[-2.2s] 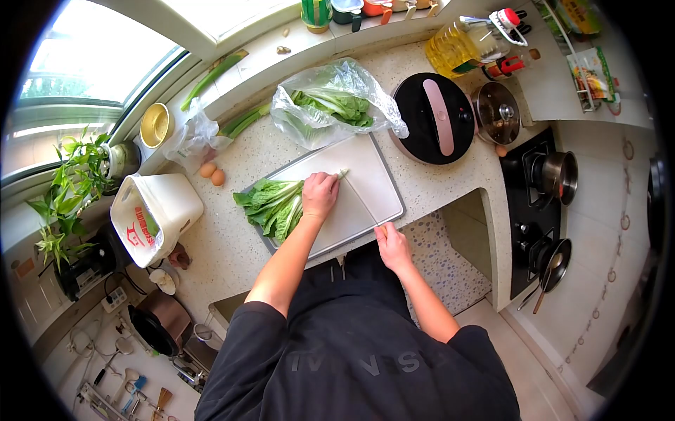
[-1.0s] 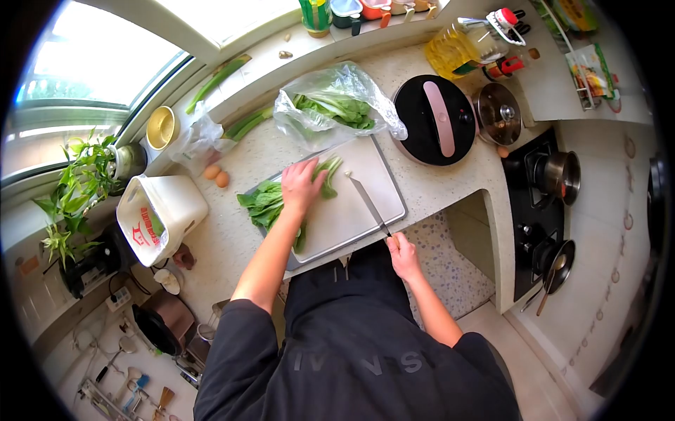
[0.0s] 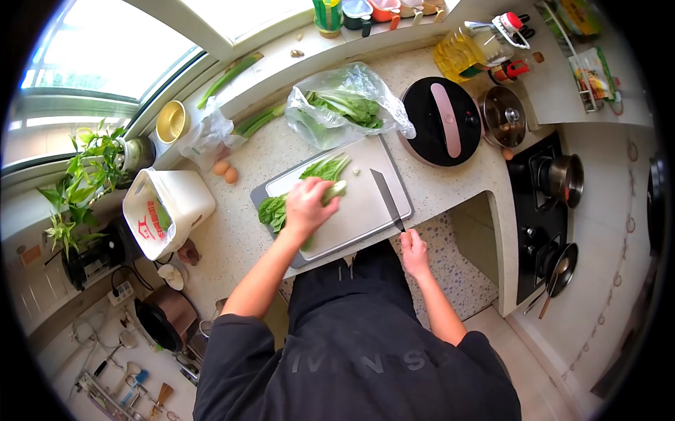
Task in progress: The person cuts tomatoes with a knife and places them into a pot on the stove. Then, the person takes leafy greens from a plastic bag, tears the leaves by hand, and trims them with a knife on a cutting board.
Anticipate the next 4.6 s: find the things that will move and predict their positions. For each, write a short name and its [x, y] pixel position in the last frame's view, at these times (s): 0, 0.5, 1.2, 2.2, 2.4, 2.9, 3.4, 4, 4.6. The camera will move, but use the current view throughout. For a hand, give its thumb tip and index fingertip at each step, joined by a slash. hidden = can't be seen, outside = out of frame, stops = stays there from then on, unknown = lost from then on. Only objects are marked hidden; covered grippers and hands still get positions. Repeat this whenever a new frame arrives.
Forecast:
kitchen knife: [389, 202] [390, 211] [383, 221] [377, 215] [378, 216] [378, 213] [391, 209] [397, 206] [399, 202]
small bok choy: [320, 195] [342, 199] [340, 203] [339, 206] [339, 205] [337, 211] [344, 190] [342, 186] [338, 178]
bok choy stem ends: [341, 186] [363, 190] stops
left hand: [332, 197]/[329, 185] [361, 201]/[358, 186] [357, 203]/[357, 194] [355, 205]/[357, 197] [355, 204]/[357, 195] [351, 209]/[354, 199] [338, 165]/[334, 152] [348, 182]/[345, 163] [350, 179]/[349, 154]
right hand: [401, 233]/[405, 234] [404, 242]/[408, 242] [397, 246]/[403, 247] [388, 242]/[398, 244] [388, 242]/[397, 243] [393, 239]/[399, 243] [405, 238]/[403, 246] [411, 235]/[408, 243] [412, 232]/[411, 240]

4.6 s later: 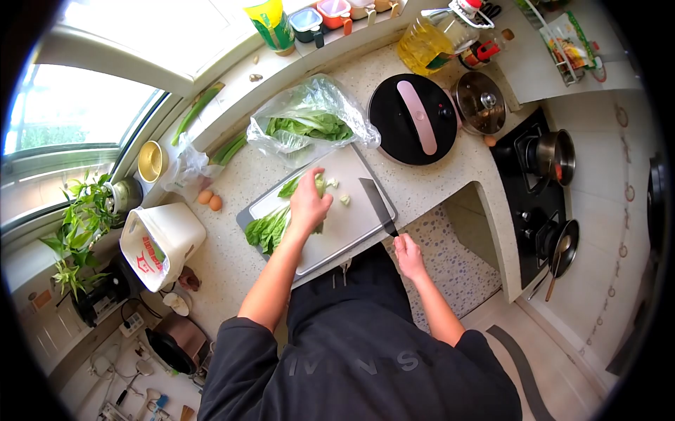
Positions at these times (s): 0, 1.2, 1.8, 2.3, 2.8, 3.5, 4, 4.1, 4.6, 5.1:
kitchen knife: [380, 208] [384, 211] [356, 211] [323, 224] [326, 217] [344, 218] [358, 207] [367, 207] [374, 215] [376, 219]
small bok choy: [314, 194] [300, 189] stops
bunch of leafy bok choy: [270, 229] [270, 229] [270, 229] [270, 229] [270, 229] [272, 238] [305, 230] [314, 223] [319, 218] [320, 217]
bok choy stem ends: [345, 199] [342, 197] [265, 231] [150, 256] hidden hidden hidden hidden hidden hidden
left hand: [324, 194]/[320, 170] [345, 206]/[345, 200] [273, 227]/[264, 223] [156, 253]/[147, 251] [203, 245]/[195, 235] [289, 245]/[273, 226] [319, 240]/[309, 220] [328, 233]/[318, 210] [337, 226]/[334, 210] [336, 226]/[337, 211]
right hand: [396, 237]/[397, 245] [400, 241]/[401, 248] [377, 238]/[382, 243] [341, 241]/[349, 242] [348, 241]/[356, 244] [366, 243]/[372, 249] [378, 237]/[382, 243] [385, 238]/[388, 244] [391, 245]/[393, 251] [393, 248]/[394, 255]

